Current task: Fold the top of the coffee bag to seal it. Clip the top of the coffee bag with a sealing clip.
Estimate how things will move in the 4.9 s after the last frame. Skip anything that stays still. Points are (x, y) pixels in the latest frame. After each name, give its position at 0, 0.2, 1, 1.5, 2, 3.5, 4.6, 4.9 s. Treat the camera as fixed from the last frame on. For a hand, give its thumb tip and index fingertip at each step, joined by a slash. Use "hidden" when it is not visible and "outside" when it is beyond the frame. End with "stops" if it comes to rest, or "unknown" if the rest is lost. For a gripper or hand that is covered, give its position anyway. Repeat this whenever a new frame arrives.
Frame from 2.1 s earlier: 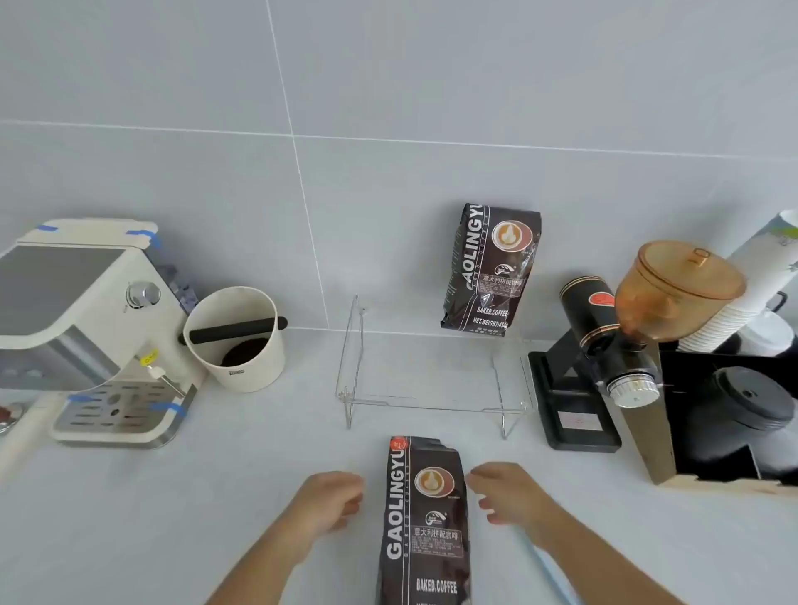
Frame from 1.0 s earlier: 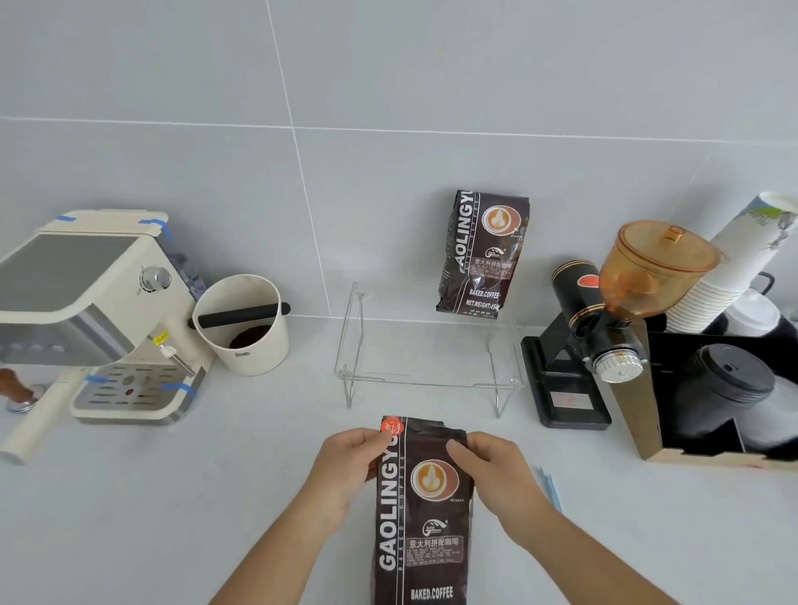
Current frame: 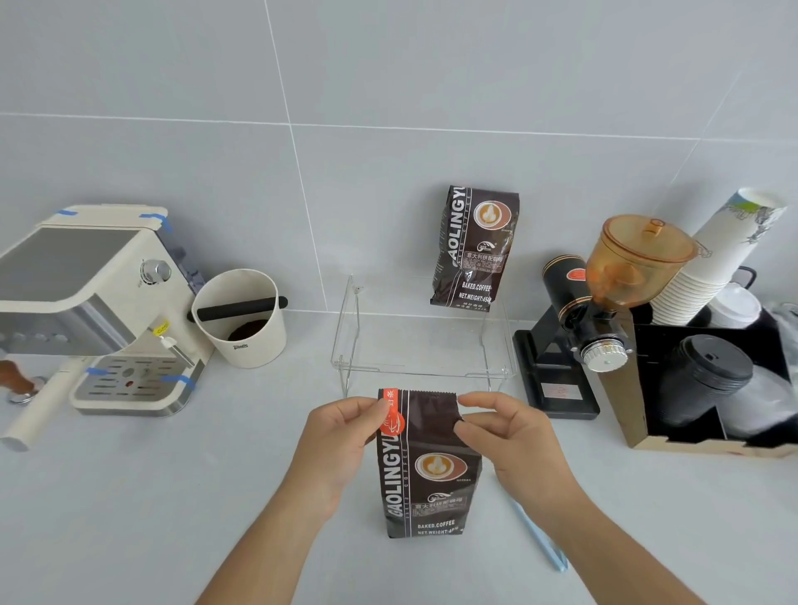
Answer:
dark brown coffee bag: (428, 468) (426, 468) (426, 481) (429, 482) (425, 494) (431, 489) stops
light blue sealing clip: (540, 536) (540, 536) (540, 536) (540, 536) (540, 536) (540, 536) (561, 453) (551, 443)
left hand: (388, 403)/(400, 415) (384, 403)/(393, 418) (392, 426)/(398, 430) (401, 440)/(411, 421) (402, 455)/(410, 449) (397, 450)/(405, 456) (394, 443)/(403, 436) (387, 448)/(399, 436)
right hand: (456, 429)/(456, 408) (453, 421)/(460, 400) (446, 430)/(440, 436) (444, 432)/(440, 428) (435, 462)/(433, 460) (560, 537)/(561, 542) (594, 478)/(589, 480) (583, 456)/(576, 453)

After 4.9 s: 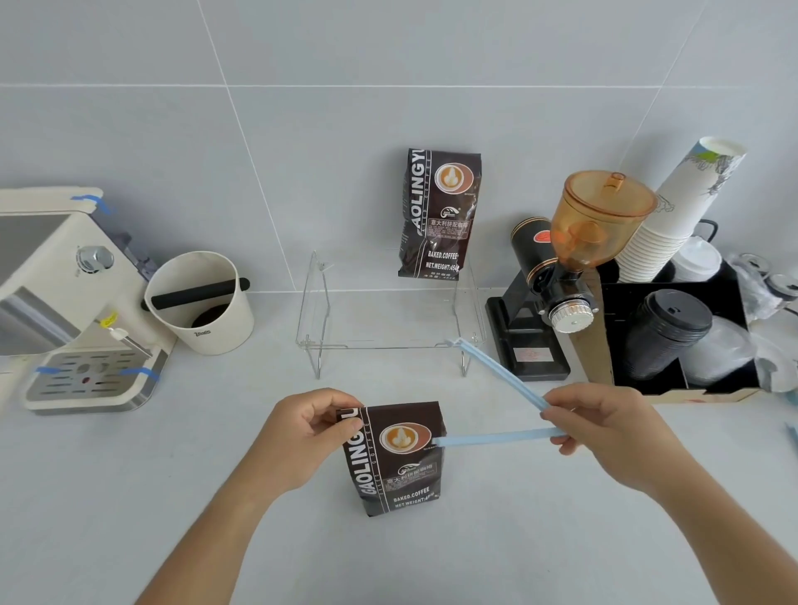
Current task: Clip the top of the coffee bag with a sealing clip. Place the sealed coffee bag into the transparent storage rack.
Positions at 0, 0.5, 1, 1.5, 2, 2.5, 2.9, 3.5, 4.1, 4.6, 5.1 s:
dark brown coffee bag: (395, 458) (397, 462) (393, 462) (395, 460) (390, 462) (392, 465) (393, 469) (392, 476) (394, 475) (393, 468) (395, 465)
light blue sealing clip: (501, 408) (401, 418) (395, 437) (391, 424) (381, 418) (379, 425) (378, 431) (381, 439) (382, 439) (380, 427) (385, 426)
left hand: (354, 425)/(364, 412) (348, 430)/(343, 425) (348, 426)/(343, 421) (348, 426)/(340, 423) (327, 424)/(326, 406) (334, 439)/(338, 430) (336, 443)/(336, 442) (341, 447)/(349, 438) (338, 443)/(345, 434) (349, 459)/(354, 436) (376, 507)/(370, 452)
right hand: (549, 416)/(540, 414) (448, 403)/(446, 407) (437, 410)/(429, 410) (440, 434)/(426, 414) (432, 428)/(426, 414) (432, 428)/(425, 419) (428, 430)/(430, 427) (431, 435)/(430, 431) (432, 440)/(430, 429) (437, 451)/(422, 415) (431, 485)/(419, 438)

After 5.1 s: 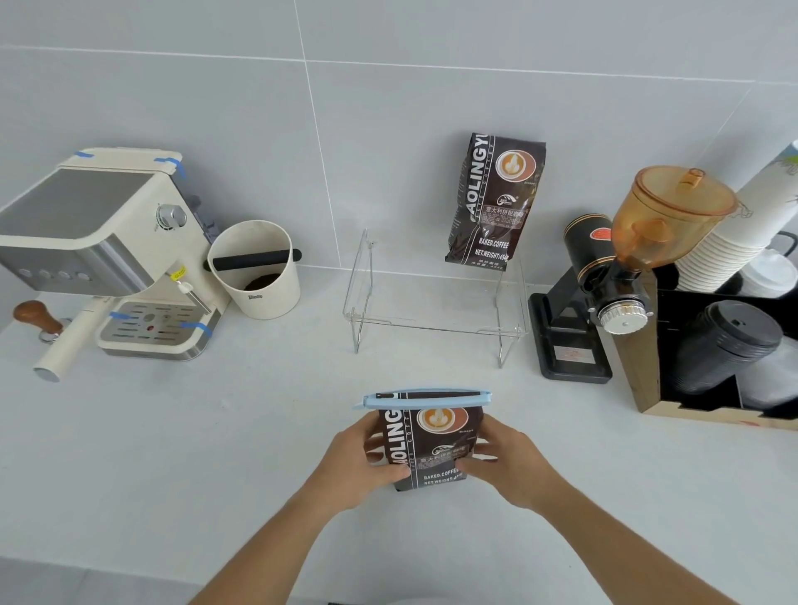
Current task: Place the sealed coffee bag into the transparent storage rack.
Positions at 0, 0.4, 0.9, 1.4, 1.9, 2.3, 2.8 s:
dark brown coffee bag: (429, 440) (427, 417) (420, 306) (410, 209) (407, 198) stops
light blue sealing clip: (425, 399) (425, 372) (415, 234) (408, 139) (402, 146) (404, 145) (406, 134)
left hand: (408, 476)/(406, 424) (402, 450)/(399, 400) (389, 344)/(375, 300) (381, 239)/(377, 200) (385, 219)/(385, 193) (387, 215)/(388, 192) (389, 204)/(394, 190)
right hand: (461, 465)/(454, 418) (461, 440)/(450, 403) (456, 337)/(448, 295) (439, 237)/(429, 209) (428, 216)/(425, 183) (424, 213)/(425, 184) (430, 201)/(424, 181)

